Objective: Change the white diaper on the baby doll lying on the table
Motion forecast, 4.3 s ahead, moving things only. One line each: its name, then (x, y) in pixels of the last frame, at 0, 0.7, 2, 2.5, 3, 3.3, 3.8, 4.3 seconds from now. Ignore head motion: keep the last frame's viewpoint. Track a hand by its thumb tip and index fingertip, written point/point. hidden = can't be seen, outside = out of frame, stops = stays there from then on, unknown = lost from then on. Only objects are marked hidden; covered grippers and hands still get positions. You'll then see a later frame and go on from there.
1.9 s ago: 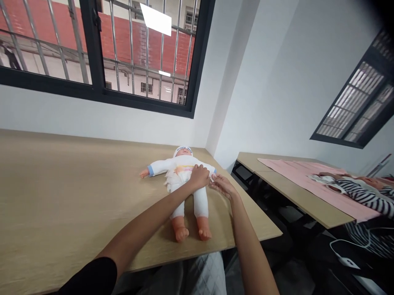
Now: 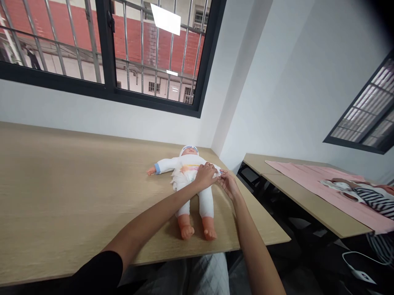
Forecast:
left hand: (219, 176)/(218, 174) (217, 176)/(215, 175) (218, 177)/(213, 174) (221, 185)/(215, 182) (212, 171)/(210, 172) (212, 170)/(211, 169) (213, 175)/(215, 174) (213, 172)/(213, 174)

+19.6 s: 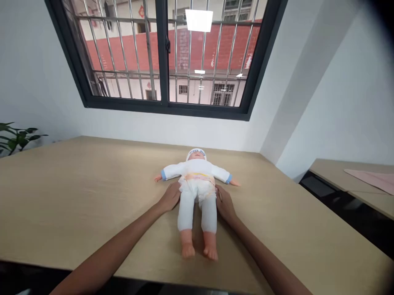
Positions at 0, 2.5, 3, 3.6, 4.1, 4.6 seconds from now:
white diaper: (198, 185) (194, 186) (195, 186) (196, 189) (195, 190) (195, 193)
left hand: (182, 188)/(187, 186) (183, 176)/(180, 179) (183, 182)/(180, 182) (183, 183)/(183, 175) (181, 186)/(181, 177) (181, 186)/(173, 187)

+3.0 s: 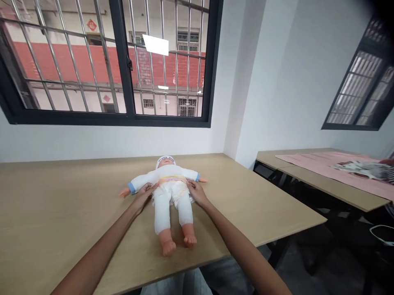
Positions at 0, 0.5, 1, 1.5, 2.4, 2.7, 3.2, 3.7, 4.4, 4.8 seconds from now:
left hand: (158, 186)/(156, 188) (159, 187)/(158, 181) (157, 189)/(155, 183) (156, 189)/(148, 193) (152, 190)/(151, 184) (152, 190)/(148, 187) (152, 177)/(152, 175) (189, 192)/(187, 191) (193, 199)/(191, 194) (193, 199)/(192, 189)
right hand: (186, 183)/(184, 183) (189, 182)/(188, 187) (185, 187)/(185, 186) (189, 183)/(189, 186) (189, 185)/(192, 180) (186, 189)/(189, 186) (191, 194)/(191, 192) (196, 188)/(194, 183) (195, 182)/(198, 177) (195, 182)/(196, 177)

